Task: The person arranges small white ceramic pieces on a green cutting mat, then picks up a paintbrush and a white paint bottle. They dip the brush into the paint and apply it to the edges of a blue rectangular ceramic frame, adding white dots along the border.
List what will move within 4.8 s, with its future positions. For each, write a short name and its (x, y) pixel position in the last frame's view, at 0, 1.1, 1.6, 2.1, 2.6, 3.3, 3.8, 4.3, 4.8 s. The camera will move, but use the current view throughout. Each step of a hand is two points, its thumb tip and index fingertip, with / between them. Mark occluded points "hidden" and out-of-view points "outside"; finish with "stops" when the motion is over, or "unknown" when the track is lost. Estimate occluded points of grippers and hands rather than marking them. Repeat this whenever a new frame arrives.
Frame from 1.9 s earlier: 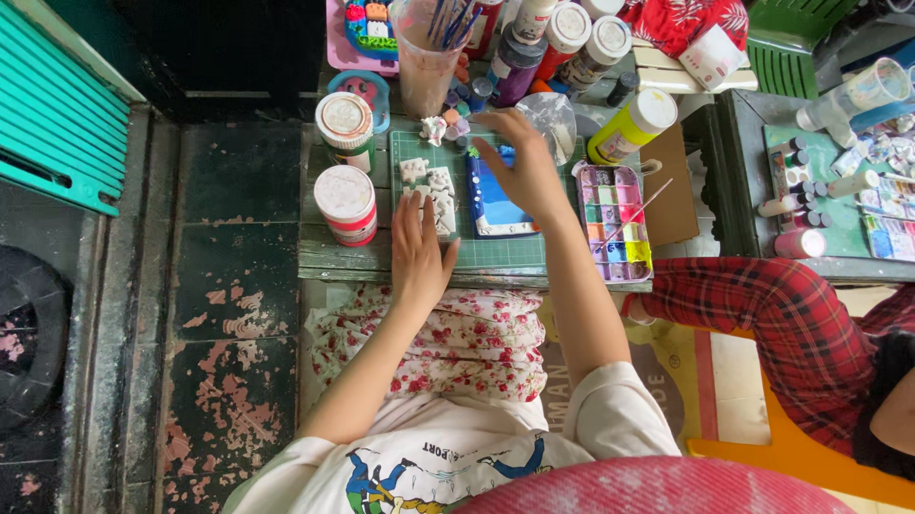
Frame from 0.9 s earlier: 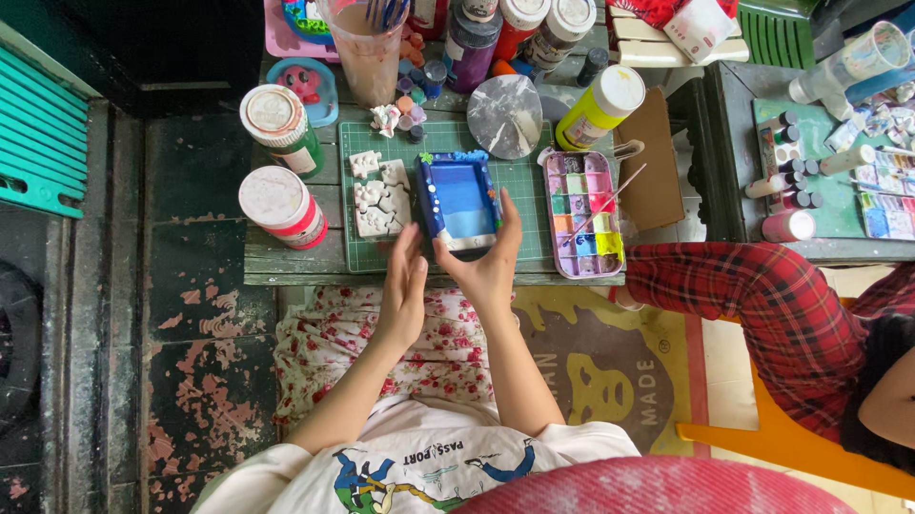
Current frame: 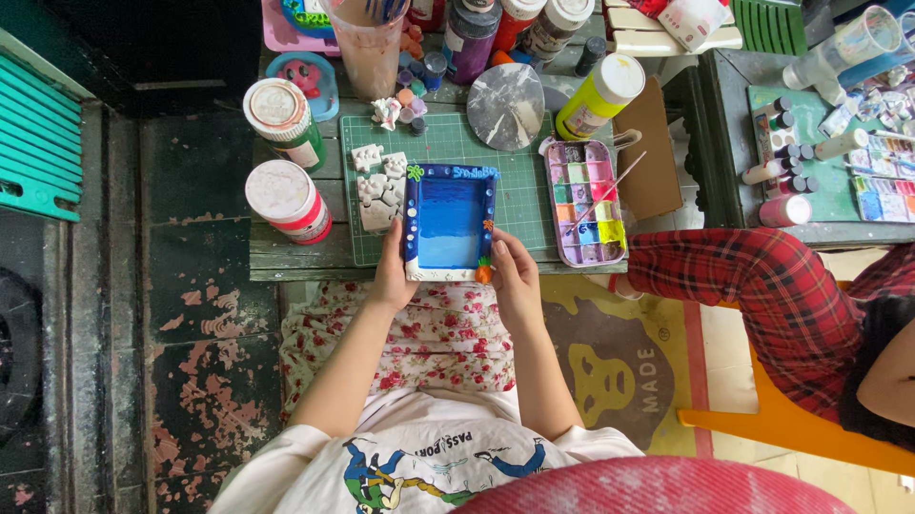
blue rectangular ceramic frame: (449, 223) (456, 223) (462, 206) (464, 203) (464, 203) (468, 195) stops
pink-handled paintbrush: (609, 191) (609, 191) (609, 191) (584, 185) (569, 180) (594, 183) (592, 194) (619, 107) outside
clear plastic cup of brushes: (369, 43) (369, 43) (369, 43) (369, 43) (369, 43) (369, 43) (369, 43) (369, 43) (364, 24)
left hand: (393, 223)/(431, 217) (408, 213)/(434, 211) (418, 184)/(430, 186) (473, 226)/(420, 158) (480, 261)/(442, 196) (491, 251)/(452, 194) (442, 275)/(432, 231) (346, 124)/(288, 34) (389, 64)/outside
right hand: (500, 247)/(489, 231) (663, 223)/(654, 218) (609, 213)/(612, 203) (590, 166)/(585, 179) (569, 156)/(583, 169) (590, 163)/(588, 171) (633, 185)/(623, 193) (696, 178)/(656, 147) (580, 106)/(638, 61)

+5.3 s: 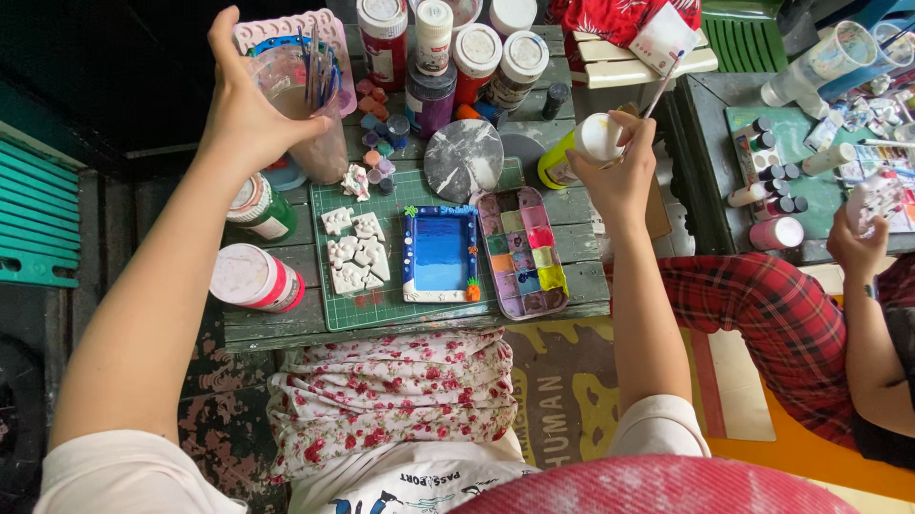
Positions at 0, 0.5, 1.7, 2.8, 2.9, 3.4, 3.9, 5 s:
pink-handled paintbrush: (656, 94) (652, 78) outside (390, 252) (416, 233) (488, 202) (464, 102) hidden
small white paint bottle: (433, 36) (433, 36) (433, 36) (413, 355) (417, 343) (396, 342) (355, 303) (370, 297)
white bottle cap: (433, 14) (433, 14) (433, 14) (421, 346) (422, 339) (459, 312) (421, 178) (432, 183)
clear plastic cup of brushes: (305, 107) (317, 105) (323, 111) stops
neon yellow paint bottle: (580, 150) (577, 134) (559, 138) stops
left hand: (323, 124)/(230, 14) (342, 116)/(254, 14) (387, 170)/(292, 62) (415, 378)/(454, 348) (432, 370)/(450, 349) (384, 355)/(411, 358) (389, 301)/(373, 288) (400, 301)/(383, 286)
right hand: (571, 157)/(615, 120) (568, 137)/(616, 103) (461, 61)/(494, 18) (419, 363)/(449, 341) (421, 340)/(446, 323) (465, 339)/(496, 312) (421, 181)/(445, 152) (342, 51)/(344, 46)

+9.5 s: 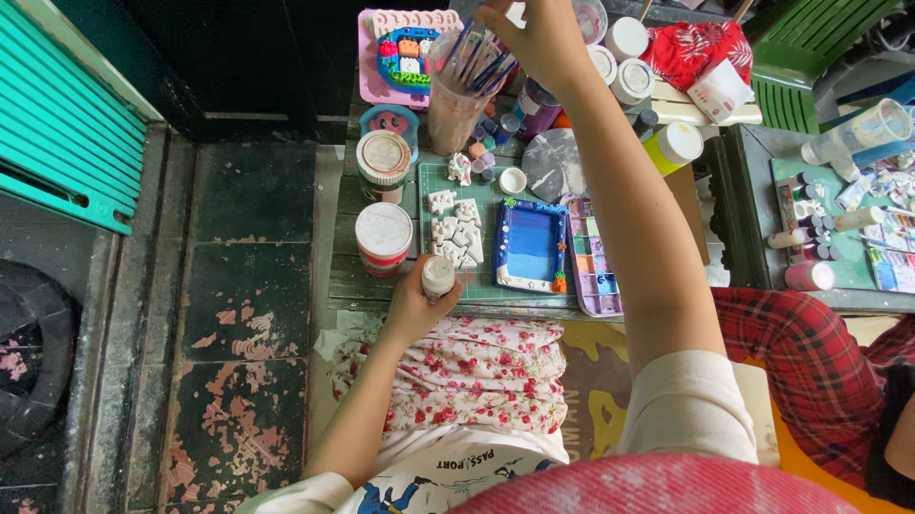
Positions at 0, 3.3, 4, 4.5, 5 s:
thin grey-handled brush: hidden hidden (486, 166) (503, 174) (537, 176)

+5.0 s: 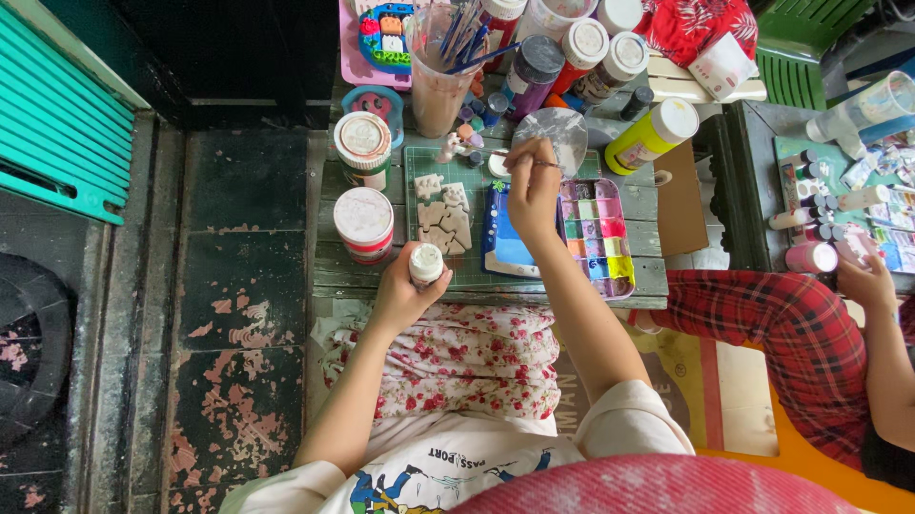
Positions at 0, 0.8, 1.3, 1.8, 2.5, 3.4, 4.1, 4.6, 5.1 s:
small white paint bottle: (425, 264) (426, 262) (426, 260) (424, 259) (422, 259) (498, 273) (512, 276) (501, 267) (486, 269)
thin grey-handled brush: (529, 158) (515, 167) (521, 171) (502, 171) (518, 169) (592, 344) (600, 316) (605, 316) (636, 332)
small white ceramic figurine: (452, 146) (447, 162) stops
left hand: (449, 273)/(435, 261) (451, 271)/(435, 258) (450, 270)/(433, 259) (447, 268)/(430, 256) (446, 268)/(430, 256) (503, 284)/(501, 249) (515, 283)/(514, 251) (504, 277)/(499, 243) (497, 280)/(488, 246)
right hand: (523, 151)/(514, 158) (508, 161)/(505, 166) (519, 165)/(514, 167) (507, 166)/(504, 170) (531, 162)/(518, 162) (617, 362)/(627, 362) (620, 320)/(619, 324) (635, 326)/(634, 330) (672, 350)/(670, 350)

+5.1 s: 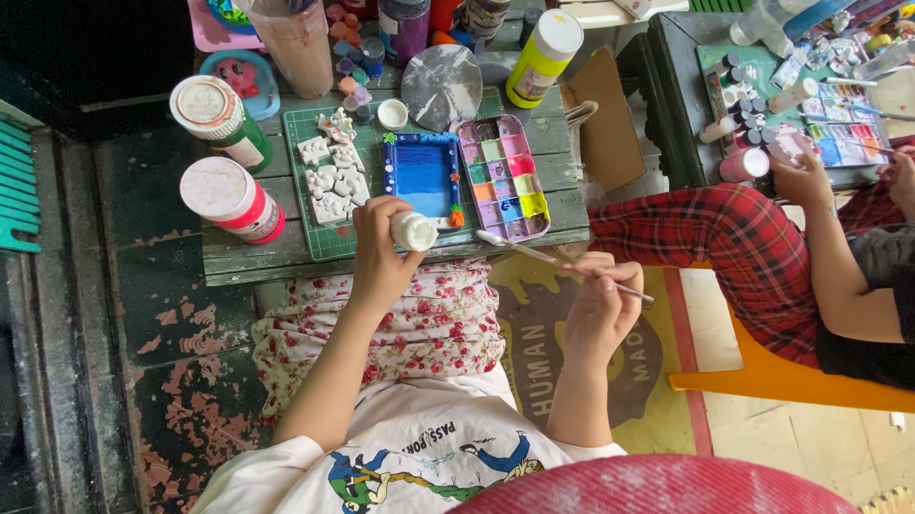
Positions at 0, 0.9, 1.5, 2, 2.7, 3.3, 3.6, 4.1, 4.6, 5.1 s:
small white paint bottle: (412, 231) (419, 234) (395, 234) (390, 236) (412, 242) (410, 237) (401, 235) (397, 237) (391, 237) (371, 244)
thin grey-handled brush: (565, 266) (514, 254) (565, 243) (540, 252) (495, 285) (514, 259) (554, 239) (533, 256) stops
left hand: (428, 241)/(406, 207) (429, 242)/(407, 208) (416, 243)/(388, 212) (410, 243)/(383, 213) (424, 248)/(403, 216) (422, 245)/(399, 213) (414, 243)/(392, 212) (413, 243)/(388, 213) (408, 242)/(383, 215) (389, 247)/(363, 221)
right hand: (600, 277)/(600, 277) (541, 254)/(537, 258) (594, 261)/(587, 257) (552, 265)/(550, 262) (538, 300)/(539, 297) (559, 267)/(555, 268) (583, 260)/(583, 262) (540, 266)/(535, 258) (540, 275)/(533, 253) (546, 255)/(538, 246)

